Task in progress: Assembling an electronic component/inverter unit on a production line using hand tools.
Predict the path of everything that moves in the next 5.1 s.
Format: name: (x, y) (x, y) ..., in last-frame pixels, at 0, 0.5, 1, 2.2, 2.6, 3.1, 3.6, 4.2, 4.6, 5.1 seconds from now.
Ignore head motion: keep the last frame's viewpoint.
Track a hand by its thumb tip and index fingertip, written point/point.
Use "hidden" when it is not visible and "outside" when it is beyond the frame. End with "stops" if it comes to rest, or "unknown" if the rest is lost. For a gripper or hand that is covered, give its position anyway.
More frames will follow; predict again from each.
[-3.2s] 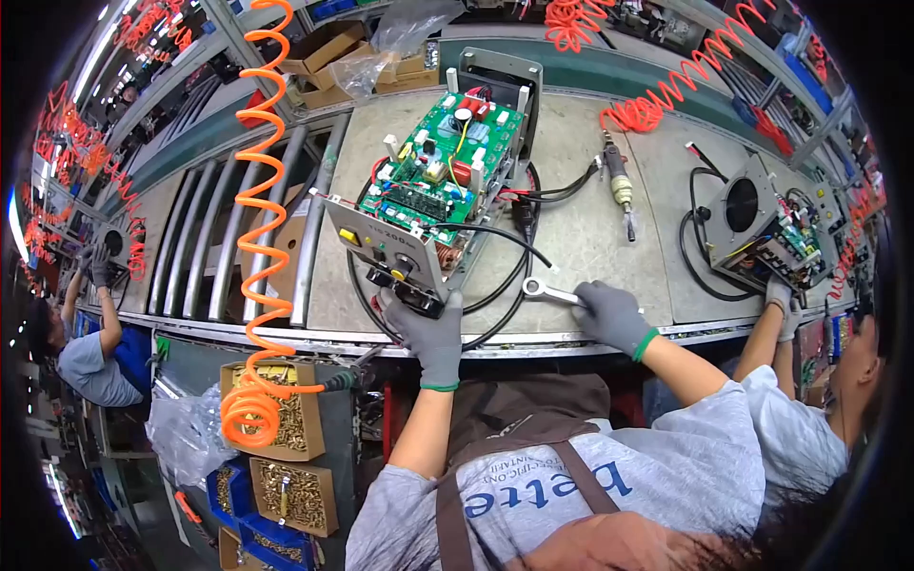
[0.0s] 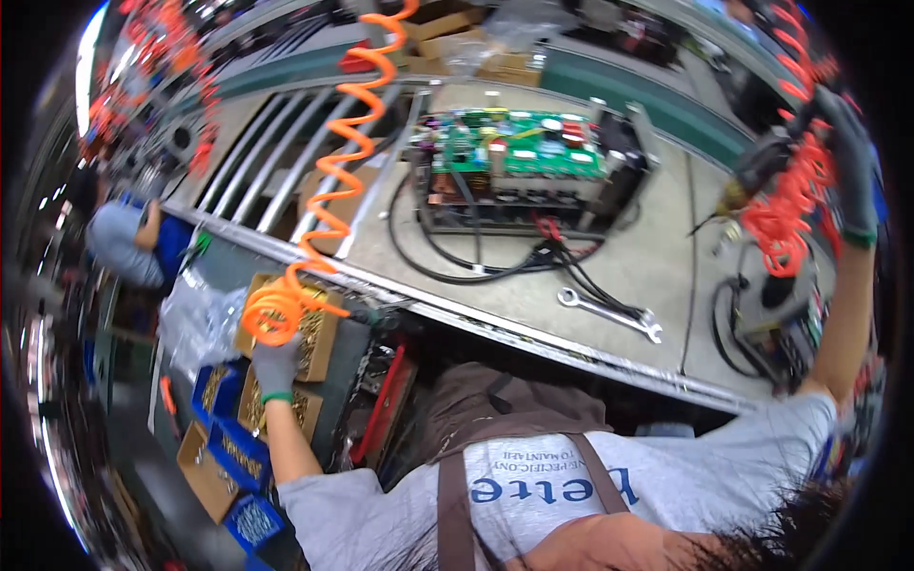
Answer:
pneumatic screwdriver with yellow taped body: (757, 168) (673, 352) (576, 392) (604, 360) (604, 352) (601, 334) (588, 329) (583, 327) (671, 261) (670, 175)
left hand: (293, 335)/(288, 340) (525, 321)/(535, 323) (562, 334)/(552, 321) (551, 236)/(565, 247) (574, 237)/(575, 236) (572, 249)/(577, 221) (563, 248)/(570, 224) (568, 251)/(571, 221) (404, 206)/(387, 192) (422, 205)/(433, 199)
right hand: (811, 110)/(799, 116) (759, 304)/(754, 299) (573, 412)/(577, 389) (601, 369)/(591, 374) (603, 351)/(589, 362) (603, 324)/(587, 343) (579, 322)/(571, 339) (580, 317)/(570, 333) (665, 265)/(653, 262) (658, 162)/(657, 167)

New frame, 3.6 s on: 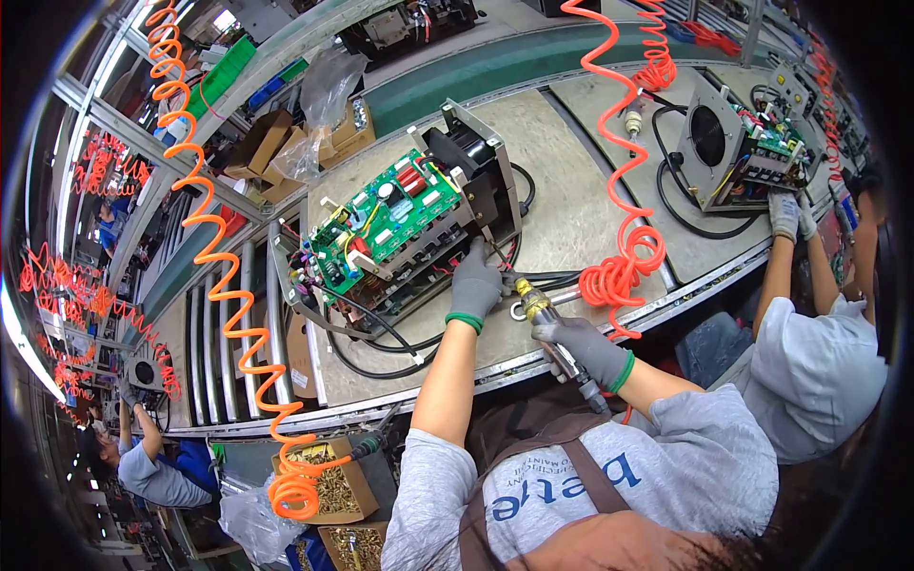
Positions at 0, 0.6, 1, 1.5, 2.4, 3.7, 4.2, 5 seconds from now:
open inverter unit with green circuit board: (400, 228) (400, 228) (400, 228) (402, 229) (452, 183) (433, 173) stops
pneumatic screwdriver with yellow taped body: (551, 327) (547, 328) (575, 217) (514, 142) (431, 36) (538, 379) (543, 388) (548, 374)
left hand: (487, 266)/(479, 239) (491, 267)/(477, 238) (329, 344)/(309, 341) (343, 330)/(351, 315) (566, 212)/(562, 194) (341, 483)/(333, 489) (396, 464)/(393, 445) (433, 339)/(437, 314)
right hand: (538, 329)/(544, 346) (536, 324)/(540, 340) (571, 228)/(562, 229) (494, 141)/(500, 144) (431, 57)/(434, 41) (543, 398)/(531, 380) (549, 409)/(537, 388) (552, 397)/(542, 378)

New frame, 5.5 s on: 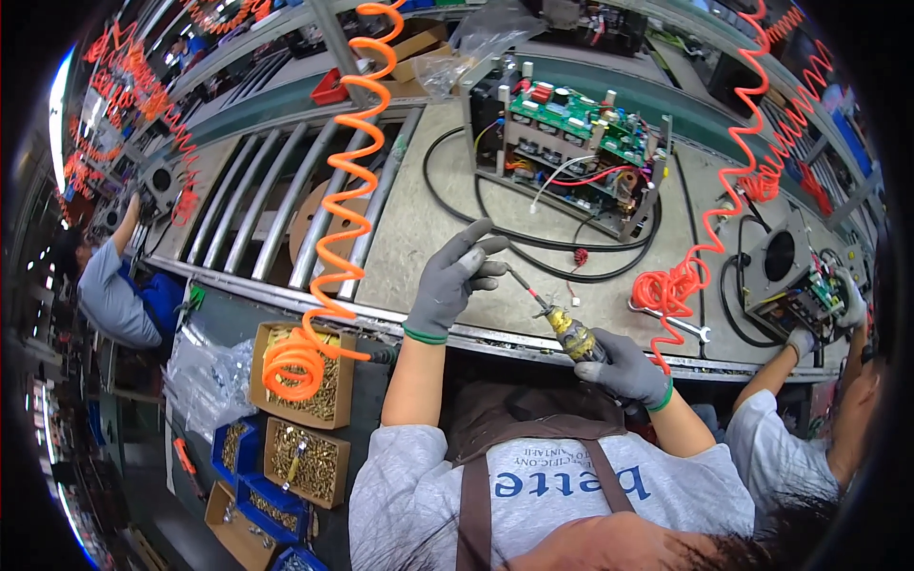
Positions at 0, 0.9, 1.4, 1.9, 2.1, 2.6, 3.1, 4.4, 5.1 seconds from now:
pneumatic screwdriver with yellow taped body: (586, 348) (566, 367) (560, 364) (578, 374) (581, 364) (577, 337) (574, 308) (536, 279) (523, 268)
left hand: (479, 252)/(484, 227) (319, 379)/(307, 377) (305, 388)/(303, 378) (492, 298)/(497, 290) (500, 271)/(505, 272) (495, 238)/(505, 239) (485, 152)/(471, 140) (496, 166)/(494, 171) (496, 166)/(491, 169)
right hand: (580, 372)/(580, 351) (565, 387)/(556, 363) (558, 391)/(548, 361) (572, 397)/(566, 364) (576, 385)/(574, 363) (572, 352)/(567, 341) (568, 313)/(563, 310) (533, 272)/(524, 285) (519, 254)/(507, 269)

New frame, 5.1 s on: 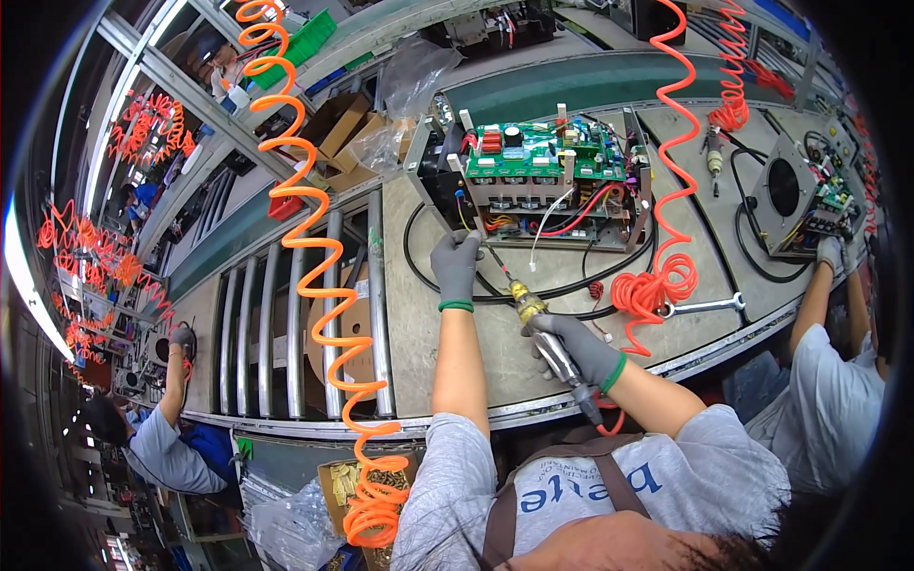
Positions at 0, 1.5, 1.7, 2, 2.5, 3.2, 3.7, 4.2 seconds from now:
open inverter unit with green circuit board: (531, 180) (531, 180) (531, 180) (531, 180) (531, 180) (531, 180) (531, 180) (578, 204)
pneumatic screwdriver with yellow taped body: (544, 330) (540, 333) (570, 402) (593, 454) (615, 426) (607, 395) (628, 403) (604, 366)
left hand: (476, 231)/(472, 234) (480, 250)/(483, 237) (500, 272)/(500, 257) (533, 287)/(519, 274) (537, 279)/(521, 289) (536, 281)/(523, 292) (502, 189)/(488, 173) (481, 183)/(493, 181)
right hand: (535, 319)/(529, 335) (513, 298)/(499, 319) (549, 339)/(538, 359) (570, 374)/(562, 391) (565, 388)/(564, 392) (556, 391)/(557, 391) (564, 389)/(565, 389) (556, 392)/(557, 392)

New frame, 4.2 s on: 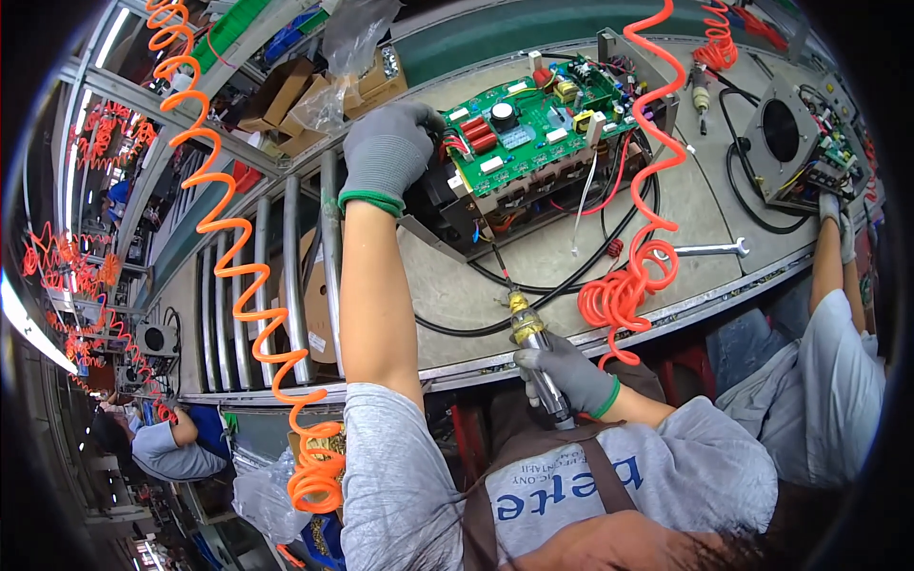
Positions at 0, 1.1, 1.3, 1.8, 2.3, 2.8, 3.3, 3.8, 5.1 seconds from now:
open inverter unit with green circuit board: (534, 146) (515, 151) (515, 151) (505, 143) (493, 147) stops
silver combination wrench: (703, 250) (703, 250) (703, 250) (692, 251) (682, 252) (666, 294) (599, 285) (584, 250) (631, 230)
pneumatic screwdriver with yellow taped body: (536, 350) (545, 373) (626, 359) (677, 264) (664, 215) stops
left hand: (417, 133)/(433, 128) (339, 103)/(329, 86) (382, 224)/(341, 210) (420, 211)/(383, 209) (660, 274)/(655, 272) (651, 261)/(651, 258) (581, 214)/(612, 221) (598, 192)/(589, 192) (610, 187)/(610, 197)
right hand: (519, 356)/(523, 355) (531, 372)/(532, 372) (629, 382)/(624, 343) (683, 268)/(663, 256) (704, 264)/(696, 246) (684, 242)/(675, 244) (640, 203)/(635, 189) (622, 168)/(611, 149) (663, 197)/(643, 209)

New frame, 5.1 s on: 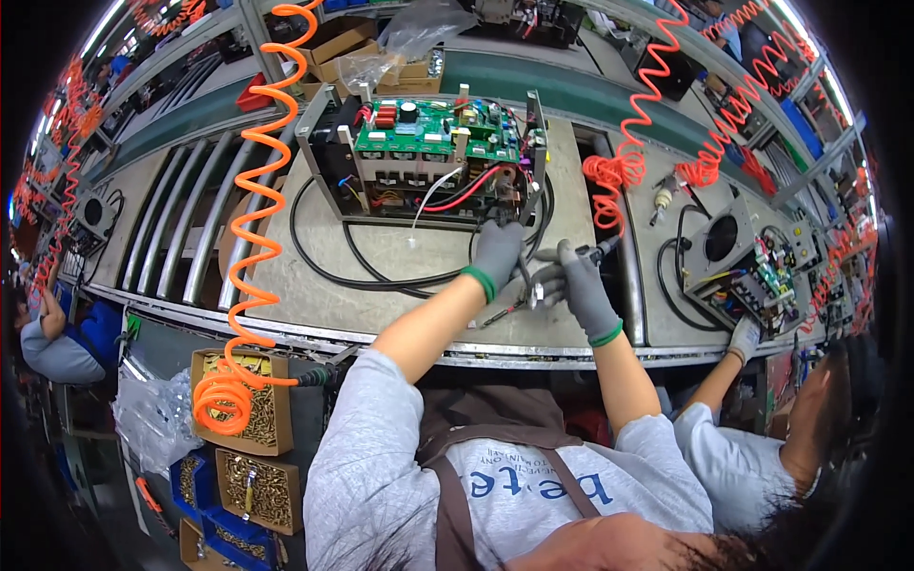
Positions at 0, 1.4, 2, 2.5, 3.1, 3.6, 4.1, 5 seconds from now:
silver combination wrench: (524, 271) (587, 324) (589, 328) (583, 329) (584, 330) (572, 329) (566, 327) (566, 289)
left hand: (519, 225)/(518, 235) (483, 176)/(484, 178) (477, 167)/(481, 177) (466, 151)/(463, 161) (478, 176)/(478, 175) (484, 184)/(472, 179) (494, 197)/(481, 190) (487, 191)/(480, 194)
right hand: (560, 246)/(539, 253) (562, 319)/(555, 308) (553, 317)/(548, 303) (551, 313)/(546, 301) (559, 316)/(553, 306) (562, 320)/(552, 316) (565, 319)/(556, 318) (584, 283)/(579, 272)

